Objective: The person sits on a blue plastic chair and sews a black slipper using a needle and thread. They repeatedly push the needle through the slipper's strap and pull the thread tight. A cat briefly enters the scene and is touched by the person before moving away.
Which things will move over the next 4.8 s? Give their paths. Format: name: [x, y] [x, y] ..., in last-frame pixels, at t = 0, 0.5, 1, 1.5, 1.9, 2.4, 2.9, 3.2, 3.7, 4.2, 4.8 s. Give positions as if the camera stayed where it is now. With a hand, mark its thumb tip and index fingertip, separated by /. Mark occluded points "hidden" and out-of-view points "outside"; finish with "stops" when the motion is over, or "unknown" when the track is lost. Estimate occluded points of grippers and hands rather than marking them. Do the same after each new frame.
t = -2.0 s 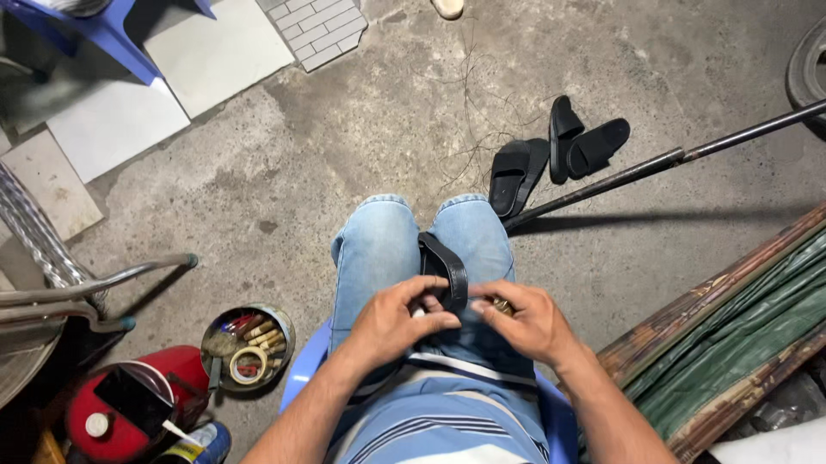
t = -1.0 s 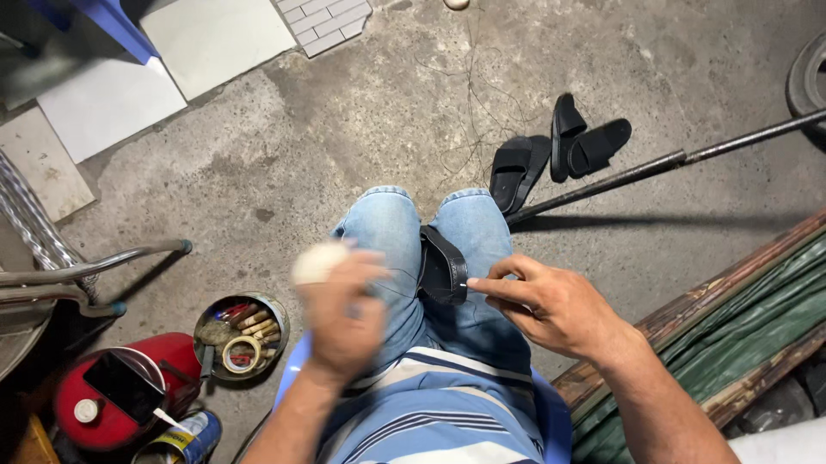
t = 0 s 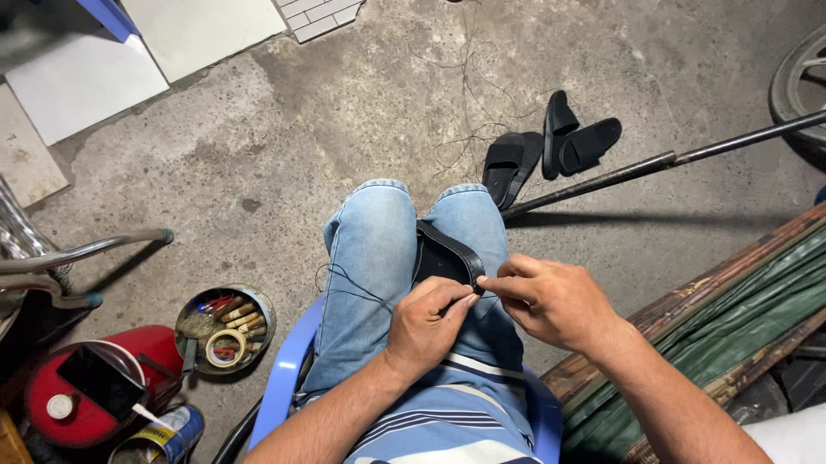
sewing awl with wooden handle: [506, 290] [499, 287] [500, 294] [515, 283] [514, 278] [500, 298] [461, 301] [589, 248] [499, 288] [516, 278] [521, 312]
black sewing thread: [355, 286] [440, 283] [354, 280] [360, 276] [364, 277] [363, 275] [349, 277] [501, 261] [473, 285] [486, 254] [476, 308]
left hand: [473, 295]/[474, 293] [433, 310]/[434, 308] [456, 296]/[470, 276] [441, 300]/[442, 269] [471, 293]/[472, 269] [445, 279]/[451, 267] [433, 306]/[430, 271] [414, 282]/[426, 271] [419, 315]/[433, 317] [449, 320]/[443, 278] [446, 323]/[449, 280]
right hand: [502, 295]/[489, 288] [493, 295]/[483, 288] [496, 308]/[486, 296] [486, 284]/[485, 281] [485, 276]/[483, 269] [472, 308]/[472, 308] [443, 303]/[435, 295] [567, 232]/[582, 229] [476, 292]/[471, 284] [493, 286]/[479, 279] [487, 319]/[481, 320]

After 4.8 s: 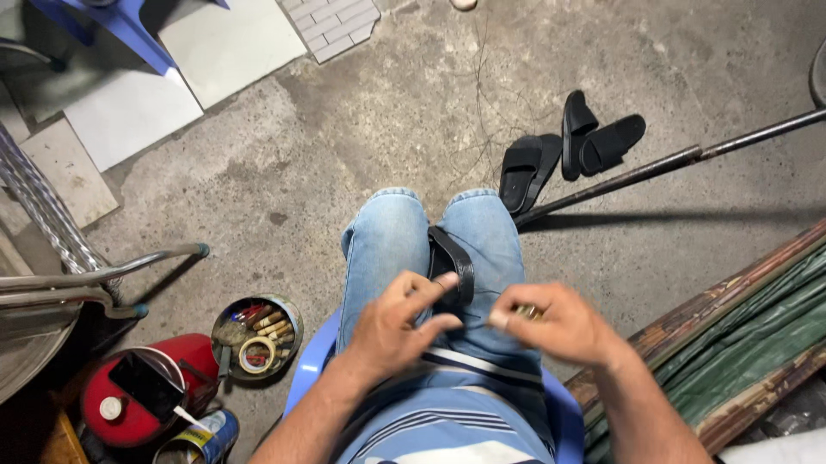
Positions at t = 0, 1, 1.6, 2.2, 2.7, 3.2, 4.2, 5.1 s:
sewing awl with wooden handle: [527, 311] [500, 295] [502, 291] [505, 295] [516, 276] [492, 295] [510, 281] [539, 277]
black sewing thread: [483, 307] [365, 301] [449, 295] [364, 292] [362, 301] [440, 296] [479, 283] [385, 294]
left hand: [453, 322]/[456, 280] [467, 295]/[466, 293] [448, 305]/[447, 305] [465, 297]/[479, 273] [452, 296]/[453, 260] [441, 309]/[442, 265] [416, 312]/[441, 333] [168, 276]/[144, 276]
right hand: [493, 317]/[488, 319] [499, 305]/[479, 291] [495, 299]/[490, 292] [496, 304]/[487, 296] [488, 282]/[488, 277] [467, 295]/[451, 288] [486, 283]/[482, 284] [522, 283]/[499, 265]

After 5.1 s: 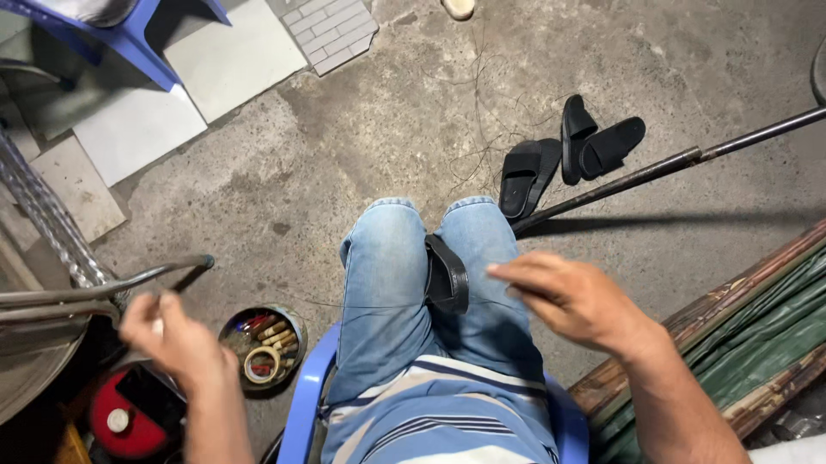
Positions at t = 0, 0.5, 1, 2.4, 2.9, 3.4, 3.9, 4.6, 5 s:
black slipper: [447, 273] [443, 271] [441, 267] [457, 260] [449, 258] [443, 267] [443, 267] [448, 270] [451, 267]
sewing awl with wooden handle: [532, 287] [499, 294] [497, 291] [501, 297] [508, 291] [488, 297] [668, 238] [510, 296] [503, 277]
black sewing thread: [381, 307] [354, 316] [354, 314] [358, 310] [357, 308] [438, 301] [495, 295] [474, 289] [475, 289]
left hand: [169, 293]/[146, 294] [457, 303]/[454, 298] [457, 298]/[454, 294] [461, 299]/[458, 273] [447, 291]/[462, 272] [432, 311]/[430, 275] [418, 314]/[434, 308] [457, 325]/[446, 284] [453, 295]/[438, 261]
right hand: [516, 294]/[492, 276] [490, 295]/[470, 293] [489, 291]/[469, 287] [490, 298]/[484, 288] [477, 297]/[475, 293] [461, 300]/[444, 290] [705, 179]/[696, 178] [479, 306]/[472, 277] [476, 276]/[479, 289]

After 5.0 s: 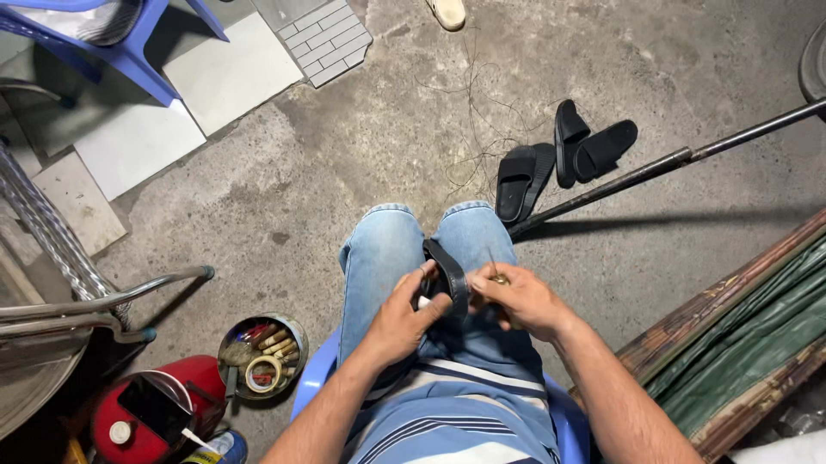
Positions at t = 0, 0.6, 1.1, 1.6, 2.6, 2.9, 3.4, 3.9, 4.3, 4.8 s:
black slipper: [447, 271] [436, 247] [425, 238] [424, 241] [431, 237] [435, 240] [436, 238] [438, 242] [428, 242] [428, 242]
sewing awl with wooden handle: [498, 278] [492, 293] [497, 235] [481, 289] [485, 282] [485, 292] [483, 305] [499, 307] [486, 304] [456, 304]
black sewing thread: [471, 291] [471, 318] [488, 303] [402, 295] [360, 293] [438, 300] [354, 304] [463, 302] [444, 310] [433, 303]
left hand: [449, 298]/[434, 265] [450, 313]/[441, 272] [395, 294]/[407, 295] [407, 306]/[407, 287] [460, 289]/[461, 285] [424, 312]/[420, 312] [444, 310]/[447, 284] [434, 299]/[448, 271] [425, 325]/[431, 285] [428, 306]/[429, 278]
right hand: [471, 278]/[474, 291] [464, 297]/[468, 304] [474, 235]/[461, 222] [472, 292]/[456, 284] [482, 286]/[469, 280] [477, 303]/[467, 292] [475, 313]/[462, 301] [471, 311]/[467, 297] [458, 305]/[452, 313] [440, 302]/[433, 299]

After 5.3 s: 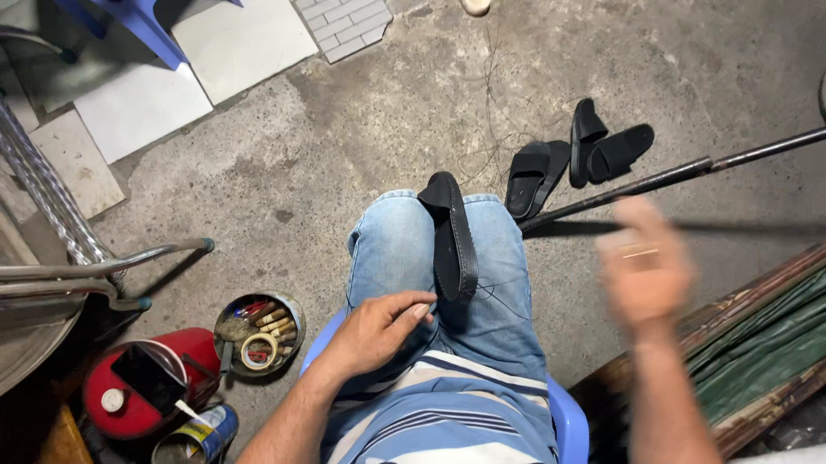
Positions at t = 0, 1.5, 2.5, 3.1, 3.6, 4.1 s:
sewing awl with wooden handle: [639, 254] [501, 298] [505, 297] [501, 306] [503, 305] [514, 311]
black sewing thread: [498, 294] [420, 289] [369, 294] [363, 289] [369, 298] [476, 306]
left hand: [421, 310]/[437, 299] [406, 292]/[412, 282] [472, 299]/[473, 299] [446, 327]/[441, 324] [466, 306]/[475, 283] [436, 304]/[464, 281]
right hand: [602, 239]/[624, 208] [490, 304]/[471, 292] [500, 307]/[489, 295] [497, 318]/[484, 304] [493, 309]/[485, 300] [490, 318]/[481, 297]

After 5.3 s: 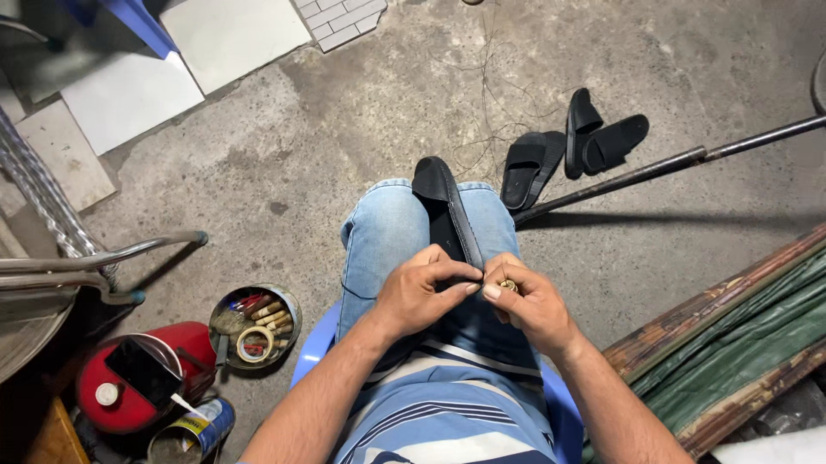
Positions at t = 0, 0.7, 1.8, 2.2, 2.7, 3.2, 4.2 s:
sewing awl with wooden handle: [508, 286] [467, 303] [508, 282] [511, 293] [539, 279] [498, 294] [490, 293]
black sewing thread: [481, 278] [438, 300] [472, 276] [475, 292] [388, 281] [362, 302] [444, 295]
left hand: [472, 286]/[479, 273] [436, 310]/[437, 260] [447, 318]/[447, 273] [444, 296]/[453, 268] [237, 266]/[227, 272] [456, 298]/[452, 293] [429, 320]/[425, 318]
right hand: [485, 286]/[487, 299] [458, 309]/[448, 293] [482, 286]/[476, 283] [484, 295]/[487, 297] [525, 291]/[503, 267] [494, 296]/[468, 287] [487, 304]/[474, 290]

